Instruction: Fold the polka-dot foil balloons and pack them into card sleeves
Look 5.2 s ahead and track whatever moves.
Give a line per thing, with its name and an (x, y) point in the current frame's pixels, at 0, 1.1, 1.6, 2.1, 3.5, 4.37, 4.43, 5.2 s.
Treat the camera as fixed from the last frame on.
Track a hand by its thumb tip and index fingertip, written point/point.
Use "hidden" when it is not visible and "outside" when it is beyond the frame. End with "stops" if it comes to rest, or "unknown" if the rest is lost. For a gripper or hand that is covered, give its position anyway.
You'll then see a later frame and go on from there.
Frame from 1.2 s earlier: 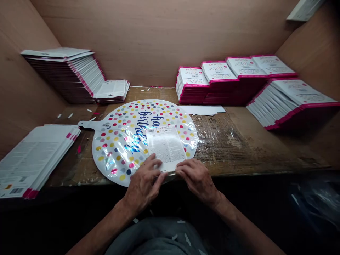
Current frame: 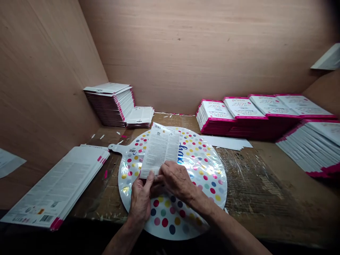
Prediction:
white printed card sleeve: (160, 151) (138, 116) stops
polka-dot foil balloon: (183, 159) (174, 167) (175, 168) (176, 168) (180, 174) (164, 168) (165, 168) (167, 165)
left hand: (155, 171)/(156, 168) (139, 192)/(131, 174) (121, 158)/(127, 156) (122, 157)/(126, 154) (174, 185)/(170, 177) (128, 177)/(128, 181) (133, 172)/(129, 177) (119, 155)/(120, 161)
right hand: (158, 173)/(162, 175) (117, 161)/(118, 161) (132, 156)/(134, 156) (128, 153)/(130, 152) (196, 133)/(194, 133) (187, 159)/(186, 150) (187, 156)/(185, 147) (162, 200)/(158, 177)

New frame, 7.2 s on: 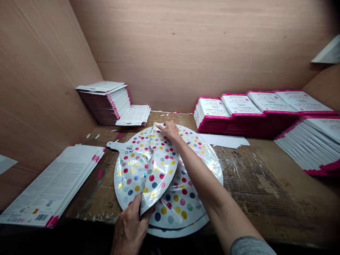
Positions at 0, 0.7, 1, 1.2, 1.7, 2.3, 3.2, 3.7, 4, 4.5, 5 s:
polka-dot foil balloon: (166, 166) (164, 166) (169, 169) (173, 172) (172, 177) (172, 161) (172, 152) (179, 174) (172, 198) (165, 197) (161, 171)
left hand: (148, 204)/(146, 200) (131, 206)/(146, 190) (143, 198)/(138, 197) (158, 208)/(145, 218) (158, 219)/(145, 222) (147, 172)/(154, 169) (160, 161)/(157, 149) (168, 182)/(173, 167) (151, 188)/(157, 185) (141, 199)/(150, 193) (144, 178)/(140, 170)
right hand: (160, 126)/(164, 128) (171, 150)/(172, 140) (178, 171)/(176, 158) (180, 188)/(180, 167) (201, 204)/(189, 187) (189, 161)/(191, 165) (189, 164)/(189, 150) unknown

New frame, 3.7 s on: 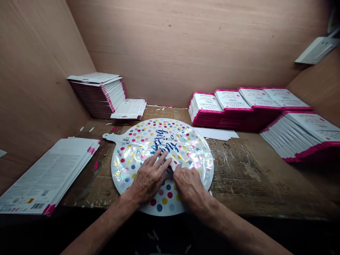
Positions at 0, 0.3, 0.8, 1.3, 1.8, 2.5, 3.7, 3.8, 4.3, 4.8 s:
polka-dot foil balloon: (173, 163) (167, 184) (160, 184) (156, 162) (157, 157) (155, 152) (171, 177) (171, 177) (181, 181) (172, 187)
white printed card sleeve: (47, 174) (47, 174) (47, 174) (47, 174) (47, 174) (47, 174) (44, 173) (42, 172) (154, 157) (164, 150)
left hand: (162, 170)/(167, 157) (146, 177)/(152, 174) (137, 187)/(145, 181) (139, 168)/(135, 161) (132, 159)/(130, 154) (145, 156)/(142, 152) (79, 164)/(73, 171) (78, 163)/(73, 171) (142, 174)/(142, 163) (153, 162)/(156, 156)

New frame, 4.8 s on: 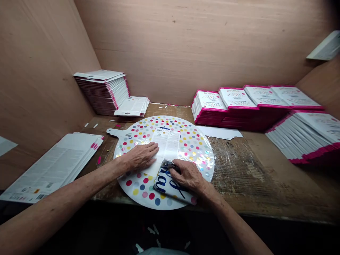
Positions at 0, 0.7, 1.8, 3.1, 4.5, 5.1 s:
polka-dot foil balloon: (173, 183) (174, 183) (168, 166) (183, 170) (185, 182) (162, 172)
white printed card sleeve: (166, 147) (163, 142) hidden (147, 145) (155, 145) (152, 139)
left hand: (155, 158)/(158, 153) (154, 157)/(154, 163) unknown
right hand: (173, 170)/(176, 173) (174, 169)/(172, 170) (175, 146)/(176, 146) (196, 179)/(184, 164) (187, 165)/(186, 167) (166, 156)/(170, 150)

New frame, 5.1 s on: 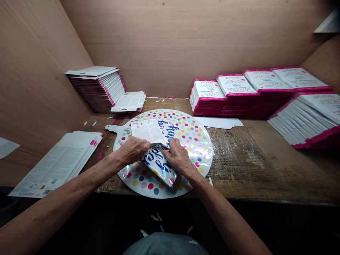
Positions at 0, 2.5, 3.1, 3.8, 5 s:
white printed card sleeve: (147, 132) (162, 139) (175, 150) (184, 160) (187, 159)
left hand: (143, 147)/(144, 151) (155, 140)/(165, 139) (161, 151)/(150, 156) (180, 169)/(183, 159) (178, 176)/(174, 179)

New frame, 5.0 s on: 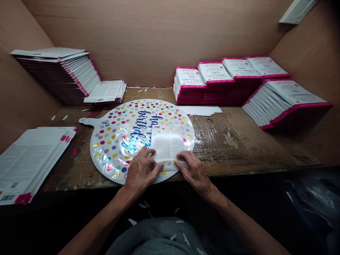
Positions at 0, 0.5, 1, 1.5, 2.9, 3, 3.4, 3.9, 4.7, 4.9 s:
white printed card sleeve: (168, 147) (161, 141) (136, 122) (102, 91) (106, 88) stops
polka-dot foil balloon: (139, 135) (139, 135) (139, 135) (139, 135) (136, 140) (137, 140) (140, 139) (133, 146) (151, 143) (151, 142)
left hand: (161, 165)/(158, 168) (155, 149)/(153, 151) (123, 137)/(126, 139) (92, 99)/(93, 103) (111, 175)/(116, 172) (108, 172)/(111, 176) (89, 139)/(96, 141) (91, 135)/(90, 140) (145, 166)/(143, 165) (145, 175)/(133, 180)
right hand: (176, 166)/(177, 163) (169, 162)/(167, 159) (130, 142)/(132, 143) (116, 169)/(113, 167) (84, 145)/(85, 145) unknown

